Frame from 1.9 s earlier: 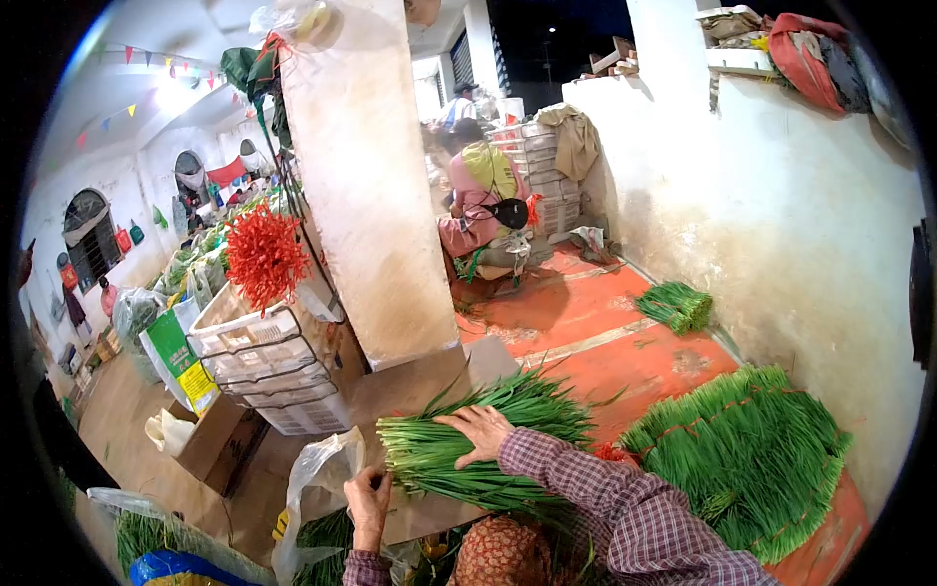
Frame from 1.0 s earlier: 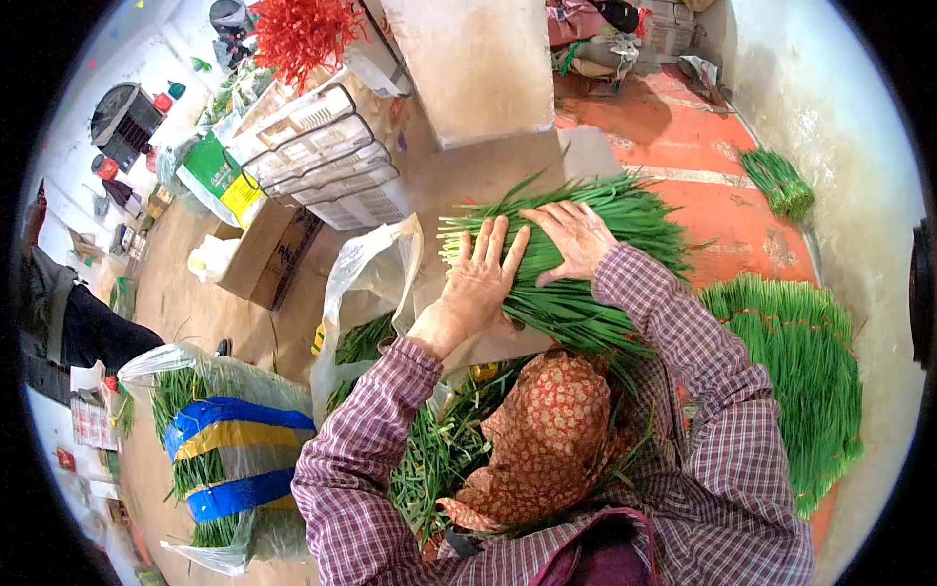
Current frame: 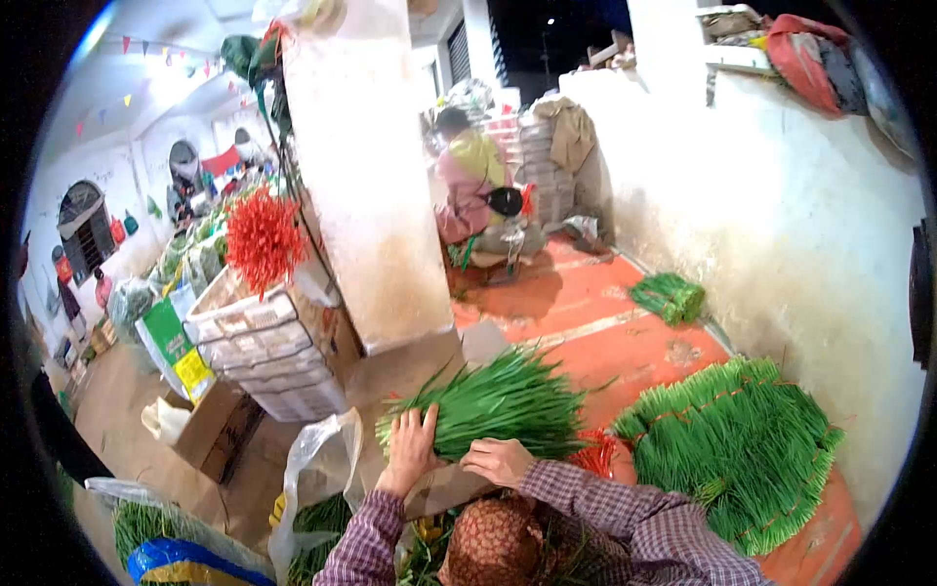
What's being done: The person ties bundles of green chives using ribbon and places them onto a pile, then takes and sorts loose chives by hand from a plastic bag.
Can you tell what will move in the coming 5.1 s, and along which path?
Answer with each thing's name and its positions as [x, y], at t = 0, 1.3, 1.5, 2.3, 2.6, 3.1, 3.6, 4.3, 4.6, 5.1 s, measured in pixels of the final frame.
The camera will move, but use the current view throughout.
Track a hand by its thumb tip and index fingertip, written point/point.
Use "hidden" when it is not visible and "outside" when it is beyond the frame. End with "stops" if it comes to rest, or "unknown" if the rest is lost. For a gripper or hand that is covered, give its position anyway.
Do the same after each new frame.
bundle of green chives: [483, 412] [483, 414] [486, 411] [485, 433] [487, 432] [489, 430] [488, 431] [488, 436] [487, 444] [499, 448]
red ribbon tie: hidden [454, 444] [453, 447] [453, 459] [453, 460] [452, 459] [452, 460] [458, 461] [463, 465] [474, 480]
left hand: [444, 461]/[432, 404] [425, 394]/[418, 388] [435, 415]/[432, 411] [397, 412]/[384, 417] [415, 426]/[404, 426] [427, 424]/[420, 423] [425, 403]/[403, 404] [420, 416]/[410, 413] [448, 419]/[441, 413] [453, 444]/[448, 439]
right hand: [467, 467]/[466, 460] [445, 424]/[448, 420] [446, 427]/[450, 422] [450, 443]/[449, 439] [450, 442]/[450, 439] [450, 441]/[450, 439] [454, 441]/[454, 438] [452, 441]/[455, 440] [458, 447]/[461, 443] [464, 459]/[474, 452]

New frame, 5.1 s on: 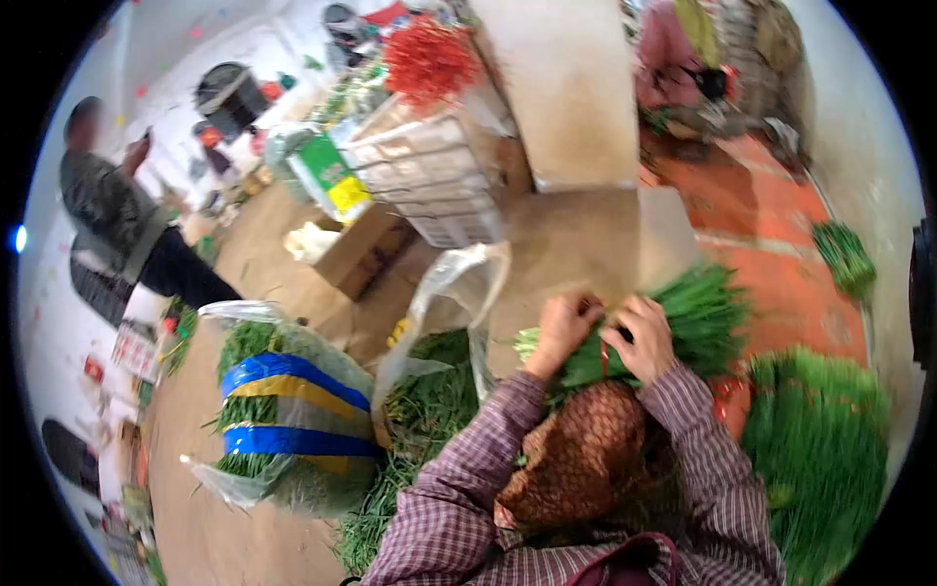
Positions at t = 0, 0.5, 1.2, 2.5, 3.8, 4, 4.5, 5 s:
red ribbon tie: [605, 356] [603, 345] [603, 317] [601, 316] [604, 348] stops
left hand: [600, 308]/[596, 301] [593, 313]/[591, 308] [597, 324]/[593, 317] [596, 318]/[590, 316] [596, 322]/[591, 318] [595, 324]/[590, 320] [597, 327]/[591, 323] [596, 331]/[590, 328]
right hand: [605, 329]/[618, 325] [599, 325]/[615, 321] [614, 318]/[625, 313] [636, 340]/[641, 328] [603, 340]/[613, 337] stops

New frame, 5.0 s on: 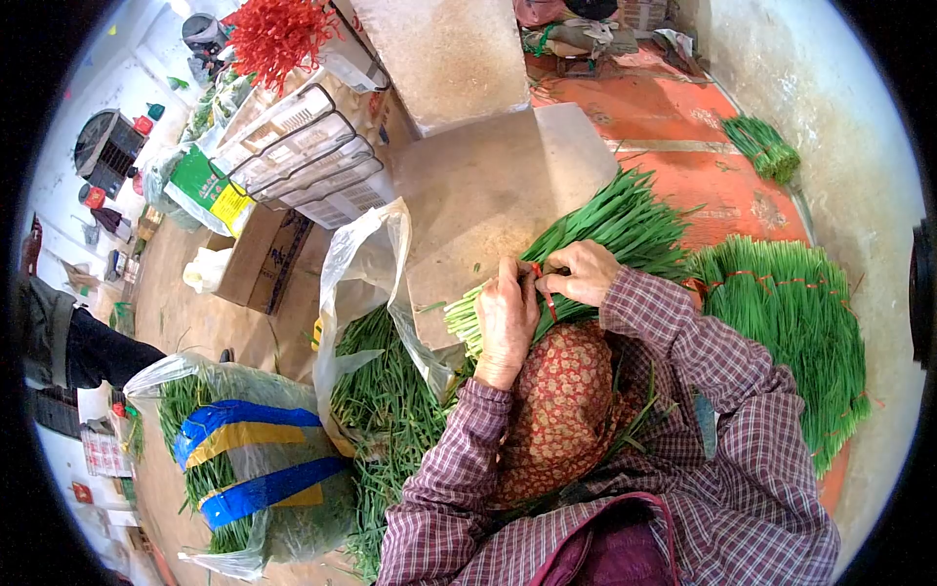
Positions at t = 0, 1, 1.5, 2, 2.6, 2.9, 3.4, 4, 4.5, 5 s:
bundle of green chives: [568, 264] [567, 262] [566, 261] [569, 260] [570, 255] [572, 252] [585, 254] [597, 239] [595, 253] [445, 246]
red ribbon tie: [546, 293] [545, 294] [545, 295] [550, 298] [539, 281] [546, 293] hidden hidden [593, 247] [491, 301]
left hand: [529, 274]/[521, 272] [527, 270]/[516, 264] [526, 270]/[514, 257] [528, 276]/[526, 254] [559, 305]/[521, 241] [558, 304]/[516, 240] [553, 303]/[505, 238] [519, 280]/[512, 237] [371, 294]/[382, 281] [386, 251]/[419, 229]
right hand: [541, 288]/[550, 282] [541, 286]/[551, 280] [541, 288]/[551, 280] [542, 286]/[547, 279] [543, 288]/[557, 274] [545, 276]/[549, 259] [537, 274]/[542, 263] [527, 263]/[537, 257] [604, 190]/[595, 188] [552, 234]/[546, 237]

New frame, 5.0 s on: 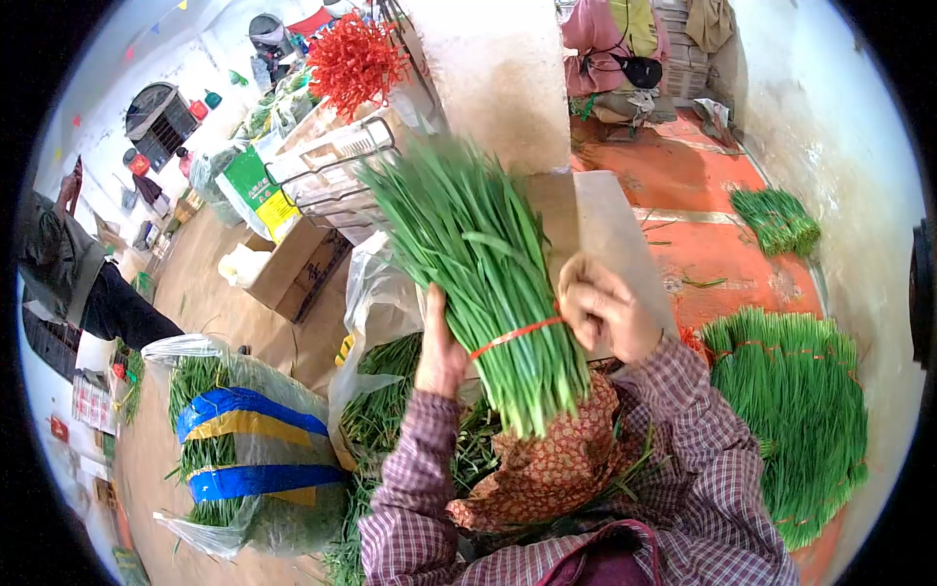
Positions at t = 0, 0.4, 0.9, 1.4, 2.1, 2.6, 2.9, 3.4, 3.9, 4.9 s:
bundle of green chives: [483, 286] [512, 169] [538, 199] [545, 211] [583, 268] [604, 259] [594, 282] [585, 275] [585, 286] [771, 280]
red ribbon tie: [515, 334] [523, 286] [534, 300] [542, 301] [554, 279] [566, 291] [549, 300] [546, 300] [546, 303] [715, 358]
left hand: [431, 282]/[460, 269] [518, 249]/[490, 199] [548, 277]/[526, 220] [533, 314]/[513, 244] [539, 227]/[519, 210] [536, 332]/[520, 246] [541, 344]/[530, 259] [544, 319]/[526, 278] [549, 317]/[526, 283] [696, 392]/[685, 302]
right hand: [572, 286]/[567, 289] [584, 218]/[575, 205] [582, 236]/[578, 225] [593, 252]/[583, 251] [579, 279]/[576, 282] [543, 234]/[543, 239] [540, 234]/[542, 241] [536, 246]/[539, 249] [565, 327]/[565, 332] [731, 351]/[733, 305]

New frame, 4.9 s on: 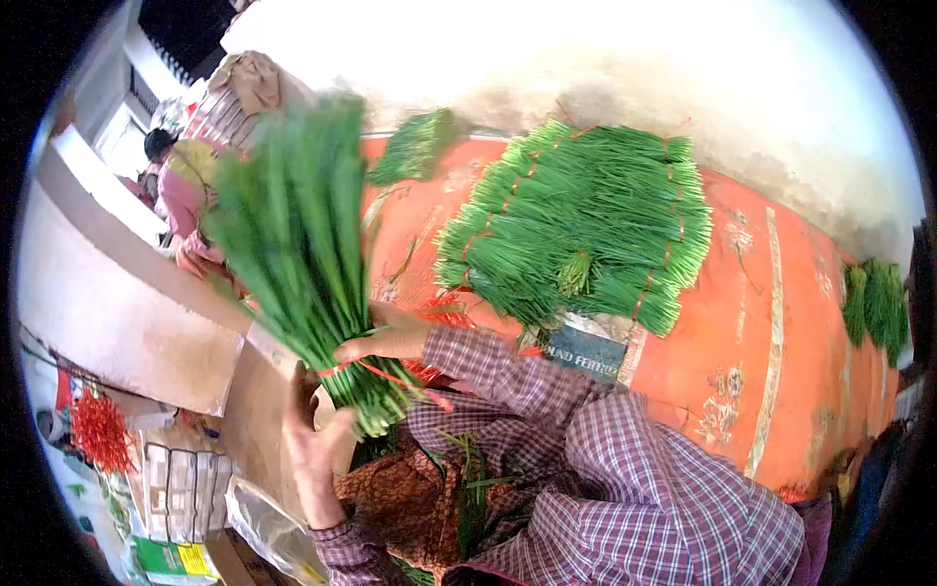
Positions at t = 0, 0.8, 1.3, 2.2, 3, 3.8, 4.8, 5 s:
bundle of green chives: [315, 278] [253, 424] [232, 435] [222, 474] [240, 448] [238, 430] [220, 447] [218, 448]
red ribbon tie: [351, 366] [260, 425] [268, 436] [218, 456] [209, 448] [232, 426] [231, 437] [231, 436]
left hand: [351, 411]/[303, 366] [240, 454]/[248, 415] [239, 460]/[238, 432] [221, 496]/[224, 461] [223, 481]/[227, 445] [217, 455]/[228, 420] [213, 467]/[220, 432] [212, 473]/[218, 435]
right hand: [340, 358]/[329, 319] [421, 398]/[432, 388] [300, 431]/[299, 412] [263, 453]/[264, 444] [308, 412]/[306, 403] [335, 424]/[333, 413] [296, 444]/[280, 435] [296, 440]/[290, 433]

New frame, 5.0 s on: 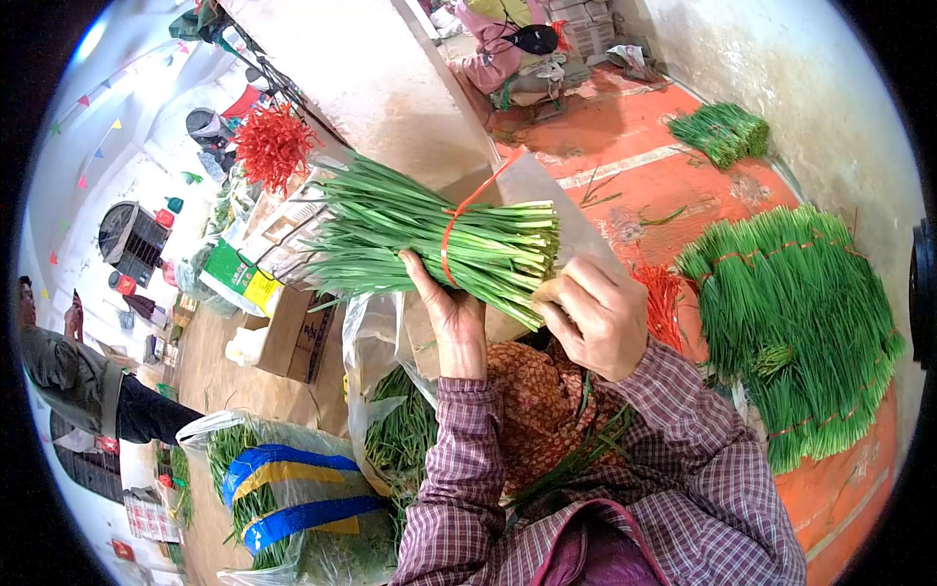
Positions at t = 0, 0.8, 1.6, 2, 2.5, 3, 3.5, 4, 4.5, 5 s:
bundle of green chives: [436, 242] [414, 242] [446, 240] [423, 237] [419, 247] [401, 249] [399, 234] [709, 228] [807, 386] [800, 386]
red ribbon tie: [447, 239] [435, 237] [437, 222] [437, 225] [421, 236] [389, 236] [453, 233] [789, 359] [835, 428] [834, 417]
single chive stalk: hidden hidden hidden hidden [538, 309] [567, 337] [581, 390] stops
left hand: [397, 255]/[429, 227] [394, 250]/[420, 226] [403, 250]/[437, 221] [390, 265]/[423, 223] [380, 266]/[410, 232] [356, 270]/[387, 236] [385, 249]/[414, 218] [743, 351]/[740, 320] [750, 308]/[731, 280] [589, 268]/[573, 251]
right hand: [546, 302]/[551, 293] [509, 287]/[506, 270] [561, 295]/[571, 285] [555, 284]/[564, 280] [569, 320]/[591, 318] [647, 370]/[655, 366] [666, 382]/[697, 292] [743, 356]/[788, 290] [799, 433]/[832, 399] [800, 433]/[827, 399]

